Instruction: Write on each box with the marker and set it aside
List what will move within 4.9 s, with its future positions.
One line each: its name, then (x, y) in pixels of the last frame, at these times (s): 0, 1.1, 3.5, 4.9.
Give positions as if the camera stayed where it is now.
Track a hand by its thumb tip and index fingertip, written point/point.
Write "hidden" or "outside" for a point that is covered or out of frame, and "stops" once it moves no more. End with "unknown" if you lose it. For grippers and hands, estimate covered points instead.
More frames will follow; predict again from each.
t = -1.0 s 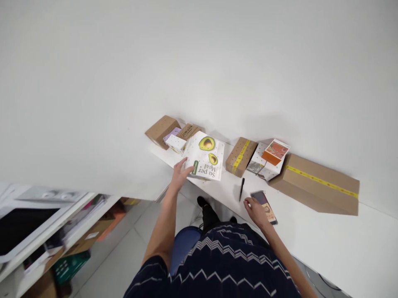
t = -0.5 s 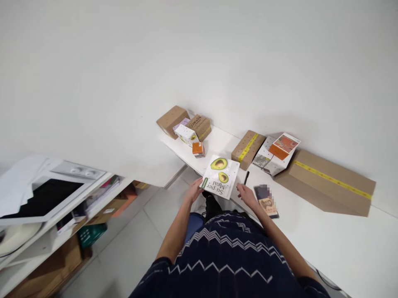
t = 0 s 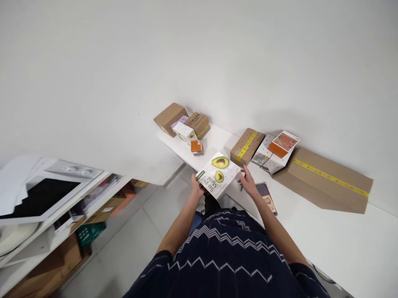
black marker: (244, 179) (244, 179) (255, 177) (238, 173)
right hand: (240, 173)/(242, 166) (247, 183)/(238, 180) (251, 180)/(252, 184) (232, 170)/(230, 170)

